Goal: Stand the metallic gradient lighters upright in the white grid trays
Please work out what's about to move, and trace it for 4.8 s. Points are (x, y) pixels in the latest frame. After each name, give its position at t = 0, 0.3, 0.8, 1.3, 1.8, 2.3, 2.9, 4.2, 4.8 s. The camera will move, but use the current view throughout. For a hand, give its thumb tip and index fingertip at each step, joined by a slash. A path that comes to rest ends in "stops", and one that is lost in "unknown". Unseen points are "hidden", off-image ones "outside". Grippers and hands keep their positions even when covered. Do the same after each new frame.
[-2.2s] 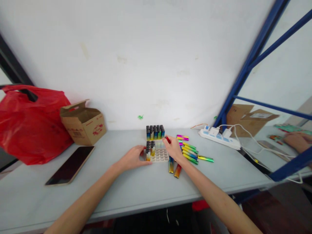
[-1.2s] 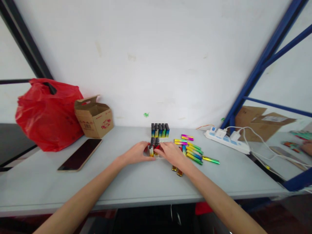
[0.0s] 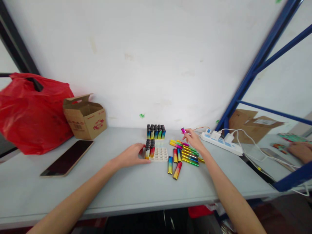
magenta-gold gradient lighter: (184, 133) (183, 133) (171, 144) (169, 145) (162, 146) (154, 155) (153, 153) (149, 155) (149, 155)
green-gold gradient lighter: (190, 148) (190, 148) (190, 148) (190, 148) (190, 148) (190, 148) (190, 148) (191, 144) (171, 134)
right hand: (184, 133)/(183, 132) (183, 126)/(180, 134) (168, 138)/(172, 148) (166, 139)/(169, 149) (159, 144)/(159, 148) (154, 153)/(155, 155) (152, 155)/(156, 152) (191, 146)/(191, 147) (171, 127)/(170, 131)

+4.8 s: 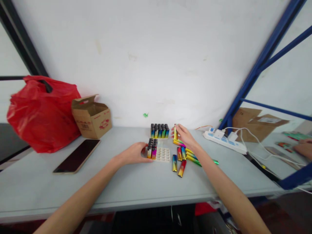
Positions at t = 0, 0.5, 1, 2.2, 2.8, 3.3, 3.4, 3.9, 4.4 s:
green-gold gradient lighter: (175, 133) (167, 141) (167, 140) (160, 144) stops
magenta-gold gradient lighter: (187, 141) (187, 141) (187, 141) (185, 138) (181, 134) (174, 140) (172, 141) (173, 141) (162, 146)
right hand: (175, 126)/(174, 130) (161, 139)/(167, 147) (161, 139)/(164, 145) (185, 139)/(183, 138) (181, 132)/(181, 130) unknown

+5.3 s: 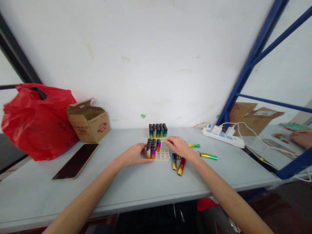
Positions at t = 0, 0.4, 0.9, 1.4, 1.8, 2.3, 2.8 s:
green-gold gradient lighter: (194, 146) (193, 144) (189, 130) (171, 139) (171, 141) (165, 144) (159, 149)
right hand: (165, 142)/(167, 145) (197, 147)/(197, 145) (188, 123)/(187, 125) (164, 137)/(170, 144) (164, 139)/(171, 146) (161, 141)/(165, 147) (156, 149)/(160, 151)

